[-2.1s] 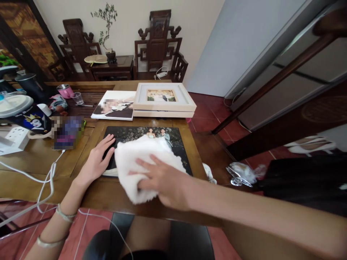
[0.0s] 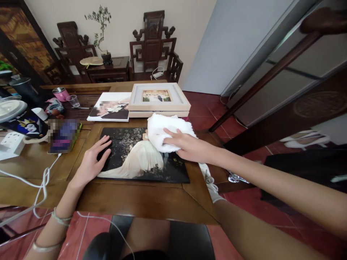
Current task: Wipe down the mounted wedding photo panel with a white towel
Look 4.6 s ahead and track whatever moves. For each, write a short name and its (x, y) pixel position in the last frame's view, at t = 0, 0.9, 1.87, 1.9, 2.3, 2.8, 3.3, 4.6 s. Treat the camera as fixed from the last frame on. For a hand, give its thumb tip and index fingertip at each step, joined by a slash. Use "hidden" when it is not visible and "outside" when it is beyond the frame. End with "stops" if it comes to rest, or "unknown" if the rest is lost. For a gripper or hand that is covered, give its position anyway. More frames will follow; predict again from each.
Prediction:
white towel: (169, 134) (170, 133) (178, 153) (177, 160) (163, 144) (171, 181) (171, 135) (152, 159)
right hand: (184, 148)/(163, 148) (183, 148)/(162, 145) (186, 183)/(160, 173) (187, 193)/(159, 182) (177, 160)/(152, 157) (186, 225)/(151, 207) (179, 153)/(157, 146) (166, 181)/(141, 181)

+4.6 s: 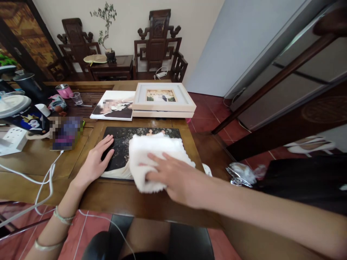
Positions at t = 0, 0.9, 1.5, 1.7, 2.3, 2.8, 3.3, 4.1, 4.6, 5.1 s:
white towel: (157, 160) (151, 134) (141, 192) (154, 138) (134, 177) (127, 133) (166, 129) (175, 132) (170, 170) (182, 157)
left hand: (116, 149)/(117, 139) (114, 150)/(115, 140) (112, 150)/(115, 140) (112, 151)/(114, 140) (99, 145)/(107, 134) (112, 151)/(115, 143) (113, 151)/(115, 141) (115, 150)/(117, 140) (117, 150)/(118, 140) (115, 150)/(116, 137)
right hand: (172, 182)/(145, 182) (157, 150)/(137, 147) (146, 231)/(118, 219) (157, 157)/(137, 151) (138, 204)/(117, 204) (124, 140)/(108, 137) (172, 142)/(154, 139) (187, 148)/(164, 145) (188, 197)/(156, 195) (196, 188)/(166, 179)

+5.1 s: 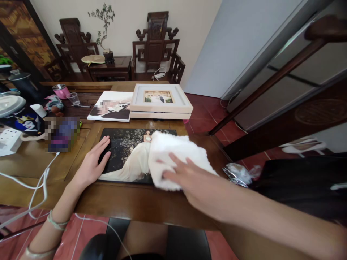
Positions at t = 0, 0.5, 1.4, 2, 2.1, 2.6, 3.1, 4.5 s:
white towel: (178, 159) (168, 135) (148, 138) (139, 138) (138, 137) (132, 156) (124, 178) (148, 177)
left hand: (112, 152)/(113, 139) (110, 153)/(113, 139) (108, 152)/(111, 139) (107, 153)/(111, 140) (107, 152)/(111, 140) (103, 150)/(106, 138) (95, 149)/(102, 135) (108, 151)/(112, 142)
right hand: (192, 190)/(162, 181) (184, 150)/(160, 149) (141, 156)/(127, 149) (134, 154)/(122, 152) (132, 152)/(120, 149) (127, 180)/(112, 176) (126, 205)/(109, 207) (155, 209)/(136, 208)

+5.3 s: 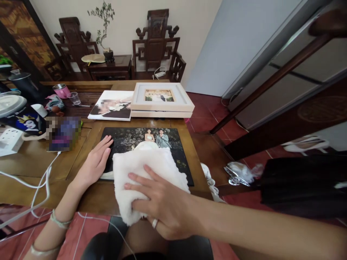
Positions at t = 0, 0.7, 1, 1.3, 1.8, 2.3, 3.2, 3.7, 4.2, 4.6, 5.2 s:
white towel: (147, 179) (154, 181) (163, 136) (171, 153) (163, 138) (169, 177) (135, 190) (157, 138) (140, 173) (148, 133) (166, 145)
left hand: (110, 149)/(114, 141) (112, 149)/(115, 140) (111, 149)/(115, 140) (112, 150)/(115, 141) (115, 150)/(116, 140) (114, 150)/(115, 139) (100, 146)/(104, 136) (108, 154)/(109, 141) (105, 152)/(109, 141) stops
right hand: (150, 213)/(132, 207) (158, 214)/(141, 211) (161, 149)/(153, 151) (175, 177)/(162, 178) (164, 155)/(153, 155) (176, 211)/(161, 211) (145, 227)/(128, 227) (146, 147)/(137, 143) (141, 206)/(127, 200) (135, 142)/(129, 138) (166, 166)/(156, 166)

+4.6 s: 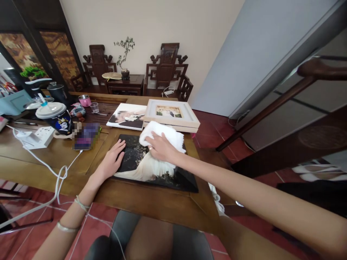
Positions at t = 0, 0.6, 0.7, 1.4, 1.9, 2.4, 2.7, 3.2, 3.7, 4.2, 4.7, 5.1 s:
white towel: (162, 140) (177, 151) (181, 144) (162, 143) (152, 172) (146, 153) (141, 156) (253, 92) (224, 131) (183, 142) (177, 153) (178, 155)
wedding photo panel with fold-out stand: (154, 160) (154, 160) (154, 160) (154, 160) (154, 160) (154, 160) (148, 158) (180, 112) (154, 144) (151, 161) stops
left hand: (125, 152)/(128, 144) (125, 152)/(128, 144) (125, 152)/(128, 144) (126, 151)/(129, 144) (125, 151)/(128, 143) (121, 145)/(121, 135) (103, 134)/(104, 122) (144, 163)/(147, 163) (111, 148)/(113, 147) (120, 146)/(118, 148) (129, 153)/(120, 146) (131, 153)/(123, 146)
right hand: (151, 146)/(145, 143) (177, 169)/(167, 168) (179, 160)/(170, 159) (155, 154)/(148, 152) (148, 198)/(137, 193) (133, 172)/(128, 164) (127, 179)/(119, 171) (198, 105)/(217, 87) (217, 117)/(233, 108) (190, 153)/(175, 158) (179, 166)/(164, 169) (177, 168)/(164, 170)

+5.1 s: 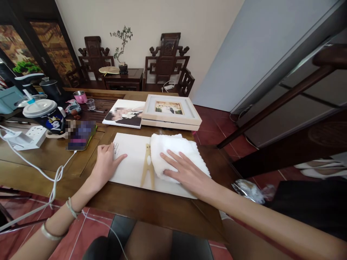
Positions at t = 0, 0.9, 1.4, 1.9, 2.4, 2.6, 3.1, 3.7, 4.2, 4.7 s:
white towel: (177, 156) (175, 143) (177, 153) (185, 182) (182, 152) (180, 176) (181, 143) (168, 143) (157, 167) (153, 173)
left hand: (126, 154)/(118, 146) (121, 155)/(126, 144) (122, 152)/(127, 145) (122, 152)/(126, 143) (125, 150)/(126, 144) (126, 151)/(127, 140) stops
right hand: (176, 171)/(162, 173) (178, 158)/(159, 156) (180, 167)/(161, 167) (192, 208)/(163, 199) (186, 172)/(165, 170) (181, 195)/(165, 195) (187, 160)/(166, 155) (170, 160)/(150, 153) (156, 192)/(137, 184) (136, 192)/(131, 189)

